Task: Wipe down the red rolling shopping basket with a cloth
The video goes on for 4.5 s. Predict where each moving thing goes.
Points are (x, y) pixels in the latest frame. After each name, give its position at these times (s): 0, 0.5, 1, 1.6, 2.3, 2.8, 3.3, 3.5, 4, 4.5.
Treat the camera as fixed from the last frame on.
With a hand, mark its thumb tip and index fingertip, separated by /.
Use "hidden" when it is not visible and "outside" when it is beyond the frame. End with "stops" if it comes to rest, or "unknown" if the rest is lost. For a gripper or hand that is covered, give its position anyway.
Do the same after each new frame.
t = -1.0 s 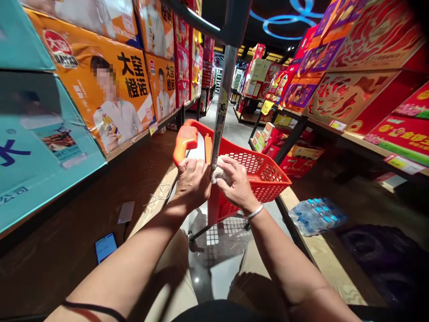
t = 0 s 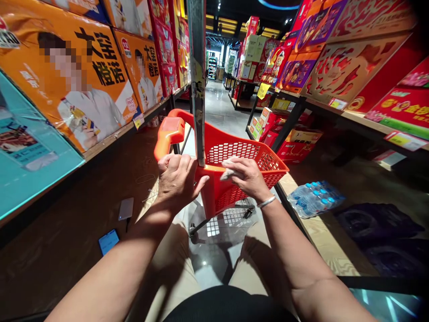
red rolling shopping basket: (225, 161) (226, 164) (221, 163) (218, 167) (217, 162) (211, 153) stops
white cloth: (229, 170) (216, 170) (222, 170) (193, 179) (204, 179) (214, 155) (214, 163) (217, 152) (234, 152) (220, 179)
left hand: (206, 175)/(198, 167) (206, 178)/(196, 170) (194, 175)/(192, 168) (181, 169)/(182, 167) (187, 153)/(175, 146) (187, 145)/(175, 140) (185, 146)/(176, 140) (185, 145)/(177, 137) (208, 154)/(211, 137) (211, 152)/(206, 151)
right hand: (232, 175)/(225, 167) (219, 183)/(211, 179) (218, 185)/(214, 179) (195, 194)/(184, 188) (208, 185)/(200, 183) (217, 164)/(210, 159) (218, 165)/(212, 163) (225, 158)/(217, 149) (241, 158)/(234, 149) (221, 180)/(218, 180)

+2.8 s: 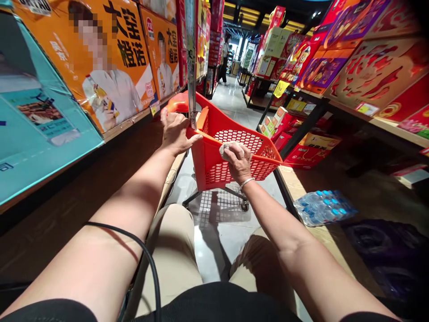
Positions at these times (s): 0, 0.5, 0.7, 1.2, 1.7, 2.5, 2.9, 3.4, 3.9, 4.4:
white cloth: (227, 150) (226, 158) (231, 147) (248, 149) (229, 175) (232, 172) (234, 166) (226, 185) (241, 182) (245, 176)
left hand: (201, 137)/(189, 130) (200, 137)/(191, 130) (199, 137)/(192, 127) (221, 148)/(226, 131) (225, 147)/(219, 145) (223, 151)/(217, 144) (224, 150)/(219, 145) (223, 146)/(219, 146) stops
right hand: (229, 159)/(223, 154) (230, 161)/(224, 158) (238, 155)/(230, 144) (254, 156)/(248, 146) (231, 177)/(227, 176) (235, 177)/(230, 167) (236, 170)/(232, 164) (228, 185)/(224, 184) (238, 186)/(236, 185) (244, 180)/(241, 178)

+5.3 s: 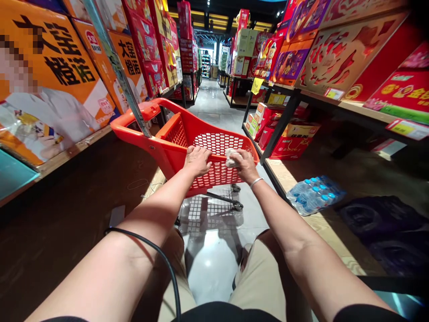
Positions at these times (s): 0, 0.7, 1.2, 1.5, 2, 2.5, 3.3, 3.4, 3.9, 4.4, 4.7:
white cloth: (231, 157) (234, 179) (230, 183) (246, 163) (242, 163) (243, 167) (237, 192) (242, 184) (244, 178) (258, 167) (243, 165)
left hand: (211, 162)/(210, 156) (222, 166)/(223, 156) (214, 164)/(214, 158) (218, 164)/(216, 158) (228, 168)/(227, 162) (224, 170)/(224, 163) (229, 175)/(237, 166) (230, 175)/(238, 166) (232, 176)/(237, 170) stops
right hand: (237, 165)/(228, 156) (236, 180)/(231, 178) (232, 187)/(227, 186) (247, 170)/(242, 165) (243, 169)/(240, 160) (243, 170)/(238, 165) (238, 192)/(234, 192) (243, 186)/(239, 182) (237, 185)/(243, 177) (259, 166)/(266, 161) (244, 169)/(243, 166)

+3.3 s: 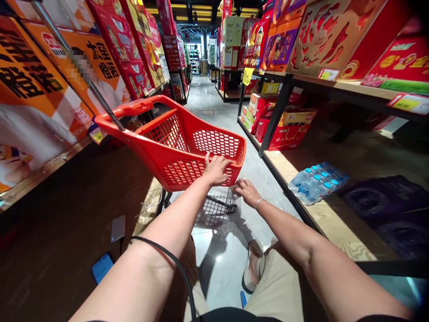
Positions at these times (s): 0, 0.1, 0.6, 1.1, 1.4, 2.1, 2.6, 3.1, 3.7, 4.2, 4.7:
red rolling shopping basket: (186, 148) (188, 146) (187, 148) (188, 147) (189, 147) (189, 148) (202, 148) (204, 148) (185, 149) stops
white cloth: (236, 190) (240, 182) (241, 175) (254, 163) (237, 162) (242, 164) (252, 166) (237, 164) (223, 181) (223, 182) (217, 176)
left hand: (224, 174)/(232, 163) (226, 174)/(233, 164) (228, 175)/(233, 167) (229, 174)/(234, 166) (228, 175)/(233, 169) (228, 177)/(234, 170) (240, 178)/(244, 173) (215, 175)/(212, 173) (207, 176)/(206, 178) (209, 171)/(211, 177) (202, 168)/(209, 173)
right hand: (237, 190)/(233, 190) (241, 183)/(237, 180) (234, 183)/(239, 174) (255, 162)/(262, 155) (239, 166)/(238, 164) (239, 166)/(239, 164) (247, 167)/(249, 166) (236, 163)/(237, 159) (220, 195)/(210, 194) (214, 200)/(207, 201) (215, 189)/(211, 187)

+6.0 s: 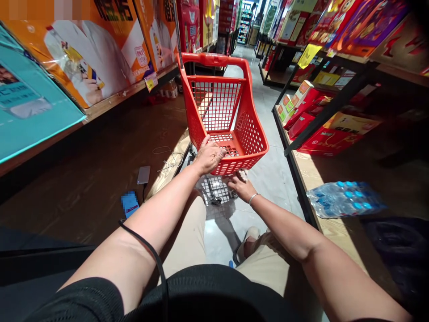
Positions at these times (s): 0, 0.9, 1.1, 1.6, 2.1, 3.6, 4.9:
white cloth: (235, 182) (245, 176) (247, 173) (244, 150) (252, 150) (232, 176) (231, 172)
left hand: (225, 150)/(224, 160) (242, 185)/(240, 164) (238, 181)/(242, 164) (217, 147)/(219, 141) (217, 152)/(213, 157) (216, 163)/(223, 153) (216, 151)/(212, 152)
right hand: (232, 184)/(226, 185) (243, 171)/(242, 164) (249, 177)/(240, 160) (236, 157)/(241, 140) (250, 157)/(248, 150) (231, 178)/(226, 178) (232, 174)/(225, 174)

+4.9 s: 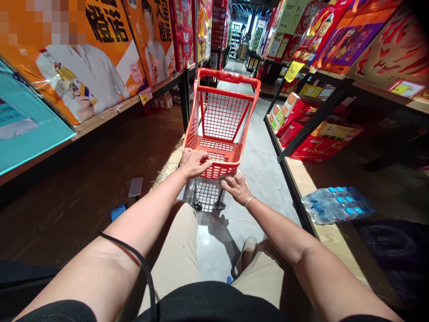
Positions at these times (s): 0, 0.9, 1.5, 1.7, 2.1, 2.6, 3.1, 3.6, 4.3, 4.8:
red rolling shopping basket: (218, 128) (218, 128) (215, 129) (212, 128) (204, 130) (200, 134) (207, 135) (213, 135) (214, 139) (215, 140)
white cloth: (227, 182) (237, 166) (241, 145) (229, 153) (232, 132) (215, 155) (209, 185) (213, 155) (227, 141) (204, 187)
left hand: (211, 162)/(207, 163) (220, 170)/(227, 154) (212, 173)/(216, 165) (211, 172)/(213, 166) (207, 171)/(207, 167) (198, 168)/(199, 171) (194, 163)/(189, 171) (193, 166)/(183, 172) (195, 175)/(199, 174) (189, 167)/(195, 168)
right hand: (227, 184)/(221, 184) (237, 172)/(231, 170) (244, 154)/(239, 144) (231, 163)/(224, 153) (235, 136)/(229, 129) (217, 165)/(212, 156) (209, 188)/(205, 188) (221, 160)/(212, 155) (226, 151)/(224, 142) (206, 191)/(200, 192)

